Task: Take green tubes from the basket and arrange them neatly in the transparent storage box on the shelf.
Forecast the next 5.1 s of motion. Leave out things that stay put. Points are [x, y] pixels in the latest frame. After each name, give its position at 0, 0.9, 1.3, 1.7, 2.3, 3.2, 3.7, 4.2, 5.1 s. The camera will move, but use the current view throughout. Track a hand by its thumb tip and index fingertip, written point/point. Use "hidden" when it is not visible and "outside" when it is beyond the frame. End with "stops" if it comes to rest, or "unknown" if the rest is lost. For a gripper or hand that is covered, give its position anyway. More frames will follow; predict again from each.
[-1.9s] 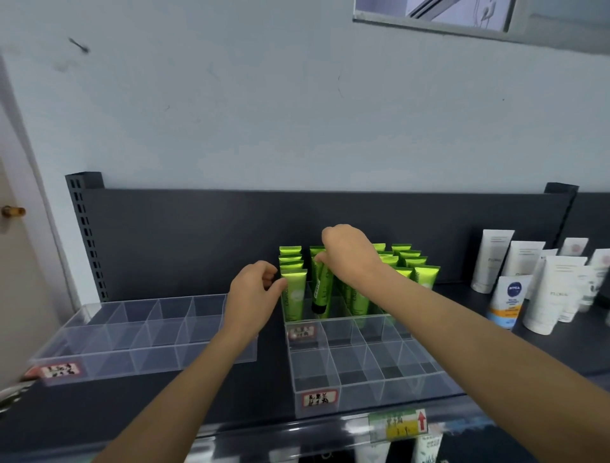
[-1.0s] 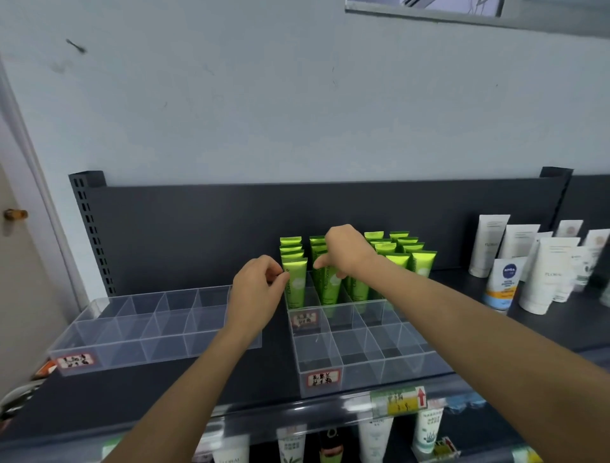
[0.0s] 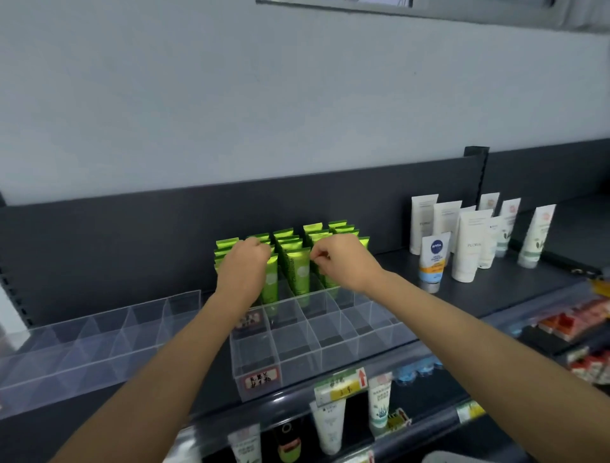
green tube with black cap: hidden hidden outside outside outside [523, 382] [375, 264] [241, 286] [234, 297]
green tube with black cap: hidden hidden outside outside outside [566, 399] [437, 290] [294, 277] [270, 288]
left hand: [245, 268]/[258, 263] [389, 330]/[385, 315] [501, 457]/[490, 441] outside outside [522, 422]/[505, 394] [385, 289]/[372, 277] [254, 308]/[243, 297] [247, 312]/[221, 298]
right hand: [324, 255]/[315, 262] [404, 297]/[399, 294] [550, 458]/[542, 454] outside outside [528, 404]/[554, 423] [412, 293]/[425, 304] [275, 291]/[295, 281] [262, 302]/[281, 281]

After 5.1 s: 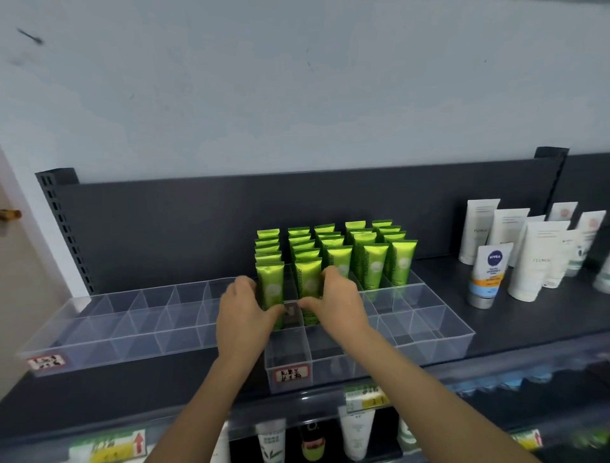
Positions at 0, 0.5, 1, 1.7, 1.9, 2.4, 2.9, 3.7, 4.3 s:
green tube with black cap: [309, 284] [331, 298] stops
green tube with black cap: outside outside outside outside outside outside outside [456, 308] [350, 270]
green tube with black cap: outside outside outside outside outside outside outside [503, 317] [375, 279]
left hand: [283, 305]/[259, 288] [428, 352]/[416, 337] outside outside outside outside outside [466, 302]/[455, 296] [359, 261]/[352, 238]
right hand: [299, 297]/[319, 278] [445, 342]/[447, 324] outside outside outside outside outside [508, 277]/[519, 290] [379, 251]/[385, 258]

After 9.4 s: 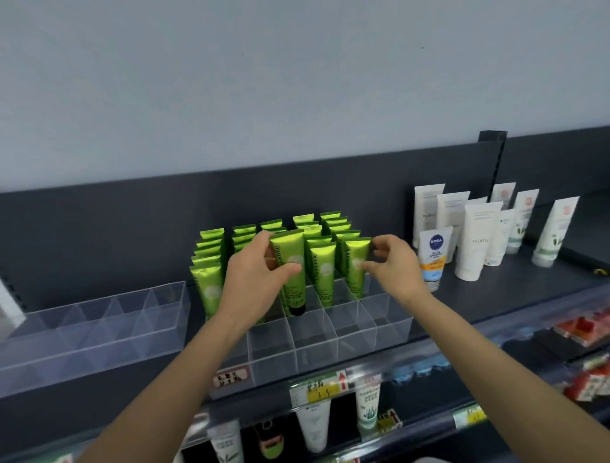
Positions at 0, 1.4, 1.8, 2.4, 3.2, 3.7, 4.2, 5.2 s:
green tube with black cap: outside outside outside outside outside outside outside [286, 258]
green tube with black cap: outside outside outside outside outside outside outside [339, 257]
left hand: [301, 260]/[281, 245] [288, 316]/[274, 281] [444, 455]/[446, 425] outside outside outside outside [300, 255]/[285, 244]
right hand: [356, 263]/[369, 245] [329, 309]/[322, 307] [473, 424]/[467, 423] outside outside outside outside [335, 252]/[340, 240]

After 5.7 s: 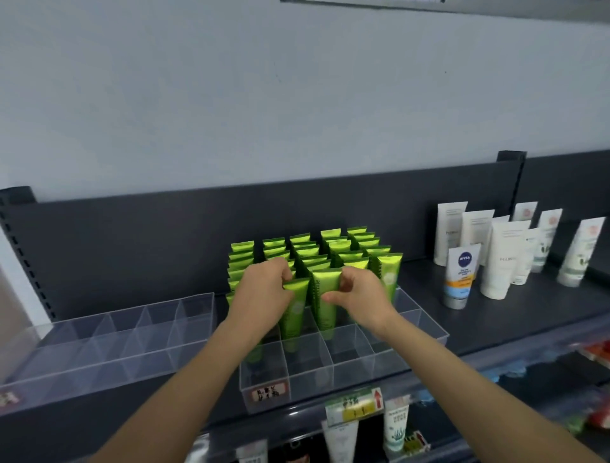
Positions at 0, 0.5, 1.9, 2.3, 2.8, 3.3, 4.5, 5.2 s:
green tube with black cap: [326, 301] [326, 304] hidden hidden hidden hidden [368, 318] [368, 318]
green tube with black cap: outside outside outside outside outside outside [528, 397] [373, 281]
green tube with black cap: outside outside outside outside outside outside [551, 381] [407, 280]
left hand: [293, 291]/[290, 275] [278, 280]/[281, 272] outside outside outside outside [506, 353]/[514, 355] [357, 247]/[364, 247]
right hand: [320, 296]/[345, 294] [324, 301]/[341, 297] outside outside outside outside [564, 347]/[559, 346] [412, 252]/[409, 257]

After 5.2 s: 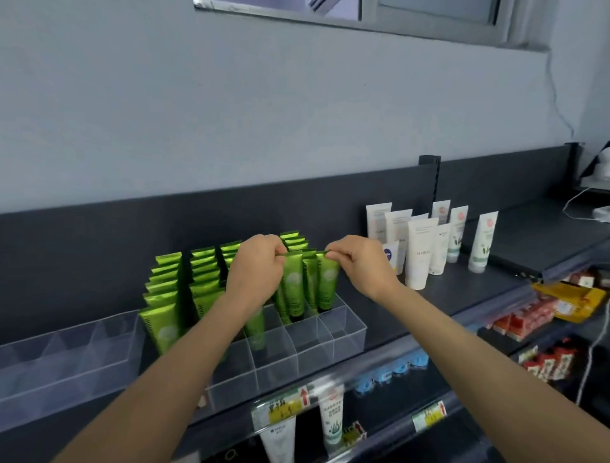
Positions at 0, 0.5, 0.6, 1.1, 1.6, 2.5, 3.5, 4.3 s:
green tube with black cap: [294, 284] [289, 297] [290, 298] [282, 290] [282, 290] hidden hidden hidden
green tube with black cap: [327, 280] [318, 288] [319, 289] [316, 276] [316, 276] hidden hidden hidden
green tube with black cap: outside outside outside outside outside outside outside [329, 290]
green tube with black cap: outside outside outside outside outside outside outside [370, 280]
left hand: [277, 252]/[284, 252] [274, 266]/[282, 270] [274, 266]/[280, 272] [353, 304]/[347, 296] outside/[450, 459] outside outside [336, 272]/[325, 262]
right hand: [328, 253]/[327, 258] [318, 266]/[313, 267] [320, 266]/[314, 267] [390, 292]/[387, 286] outside outside outside [386, 240]/[377, 241]

